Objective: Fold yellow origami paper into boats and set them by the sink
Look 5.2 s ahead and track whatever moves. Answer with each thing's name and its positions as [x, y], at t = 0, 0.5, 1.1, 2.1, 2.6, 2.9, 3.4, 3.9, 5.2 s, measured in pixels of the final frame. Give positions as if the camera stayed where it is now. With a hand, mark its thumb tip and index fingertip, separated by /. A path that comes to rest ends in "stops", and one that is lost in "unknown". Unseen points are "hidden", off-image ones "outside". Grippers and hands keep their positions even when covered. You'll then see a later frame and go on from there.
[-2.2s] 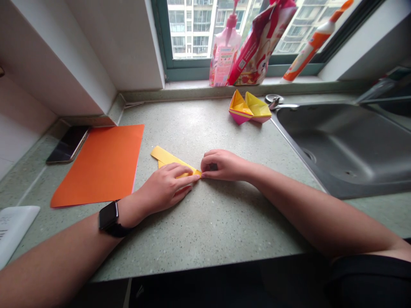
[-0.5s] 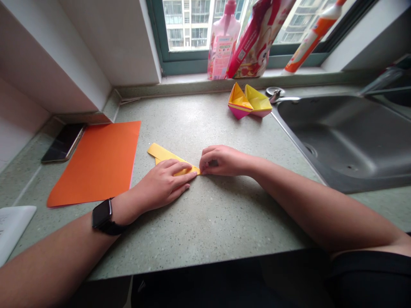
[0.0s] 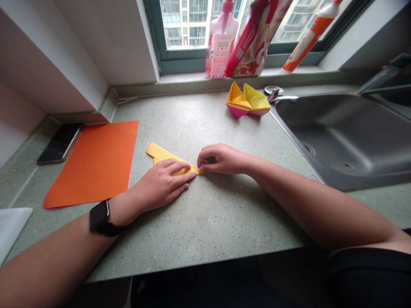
left hand: [188, 185]/[197, 176] [188, 185]/[196, 176] [189, 186]/[199, 175] [193, 187]/[200, 174] [188, 183]/[196, 175] [186, 181]/[194, 177] [187, 181]/[193, 179] [185, 181]/[188, 183] [187, 187]/[196, 174]
right hand: [200, 169]/[199, 170] [203, 173]/[201, 172] [202, 172]/[201, 171] [203, 171]/[201, 171] [203, 172]/[200, 172] [203, 172]/[200, 172] [197, 172]/[200, 171] [193, 174]/[201, 170] [198, 174]/[201, 171]

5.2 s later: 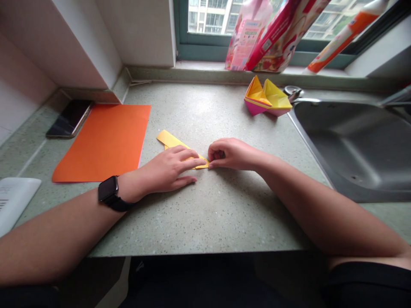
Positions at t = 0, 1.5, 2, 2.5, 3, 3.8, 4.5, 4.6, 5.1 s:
yellow folded origami paper: [180, 151] [182, 150] [180, 150] [181, 149] [186, 155] [199, 151] [205, 146] stops
left hand: [197, 178]/[207, 166] [191, 175]/[189, 176] [192, 174]/[192, 175] [191, 173]/[190, 176] [186, 159]/[191, 155] [192, 170]/[191, 156] [180, 162]/[190, 156] [181, 160]/[189, 156] [184, 156]/[190, 156]
right hand: [208, 167]/[211, 164] [209, 167]/[212, 164] [196, 168]/[210, 163] [206, 167]/[215, 162] [208, 166]/[202, 165] [205, 160]/[201, 152] [209, 156]/[208, 147] [209, 156]/[208, 146] [207, 159]/[204, 145]

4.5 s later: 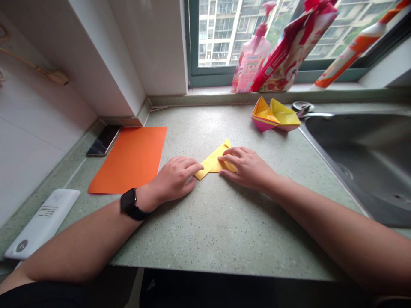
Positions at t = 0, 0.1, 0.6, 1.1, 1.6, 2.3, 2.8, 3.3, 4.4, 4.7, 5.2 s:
left hand: [193, 178]/[202, 172] [194, 176]/[201, 172] [197, 172]/[203, 172] [200, 175]/[202, 176] [202, 177]/[197, 180] [207, 185]/[205, 183] [207, 184]/[205, 187] [206, 181]/[204, 184] [194, 180]/[208, 187] stops
right hand: [220, 172]/[219, 163] [221, 171]/[219, 162] [218, 174]/[215, 161] [218, 169]/[213, 169] [217, 171]/[213, 169] [213, 177]/[212, 179] [211, 183]/[211, 185] [209, 181]/[213, 183] [209, 179]/[212, 180] [209, 180]/[212, 180] [212, 181]/[213, 180]

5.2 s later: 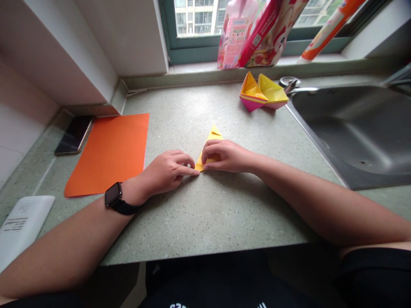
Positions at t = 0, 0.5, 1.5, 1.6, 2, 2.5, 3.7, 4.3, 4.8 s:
left hand: [185, 170]/[200, 176] [185, 169]/[200, 176] [186, 170]/[200, 177] [186, 170]/[199, 177] [186, 170]/[201, 173] [198, 178]/[206, 175] [194, 178]/[195, 181] [192, 177]/[199, 173] [194, 182]/[204, 177]
right hand: [203, 167]/[204, 166] [203, 168]/[202, 170] [214, 163]/[206, 173] [214, 163]/[206, 173] [213, 165]/[208, 174] [213, 165]/[208, 174] [216, 165]/[209, 174] stops

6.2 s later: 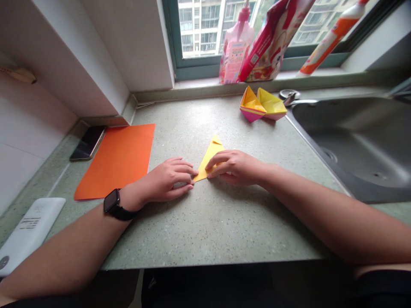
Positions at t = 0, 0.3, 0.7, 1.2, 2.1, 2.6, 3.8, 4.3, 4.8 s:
yellow folded origami paper: [211, 159] [214, 161] [213, 162] [212, 163] [209, 157] [205, 155] [206, 156] [203, 159] [196, 174]
left hand: [191, 187]/[195, 188] [194, 186]/[197, 186] [195, 185]/[200, 185] [198, 186]/[201, 182] [189, 174]/[195, 168] [185, 168]/[191, 161] [193, 171]/[195, 167] [200, 187]/[205, 160] [197, 190]/[188, 157]
right hand: [217, 173]/[208, 180] [222, 149]/[212, 143] [218, 154]/[210, 144] [218, 152]/[208, 145] [218, 148]/[212, 136] [213, 158]/[206, 154] [214, 159]/[206, 160] [217, 157]/[212, 160] [212, 169]/[207, 173]

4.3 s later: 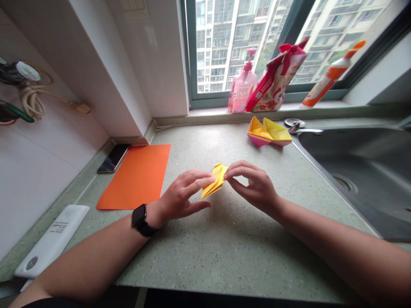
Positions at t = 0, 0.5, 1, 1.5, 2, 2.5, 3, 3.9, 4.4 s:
yellow folded origami paper: [216, 180] [210, 193] [212, 191] [216, 195] [229, 187] [231, 175] [224, 187] [224, 188] [224, 183]
left hand: [212, 206]/[217, 181] [210, 208]/[206, 178] [207, 199]/[220, 190] [209, 203]/[224, 199] [209, 198]/[210, 178] [201, 185]/[204, 185] [210, 201]/[213, 174] [214, 209]/[214, 171] [214, 205]/[216, 170]
right hand: [228, 179]/[224, 181] [224, 189]/[220, 193] [224, 198]/[219, 195] [224, 206]/[219, 211] [243, 184]/[243, 187] [245, 171]/[246, 171] [234, 187]/[230, 190] [214, 210]/[218, 161] [212, 204]/[219, 155]

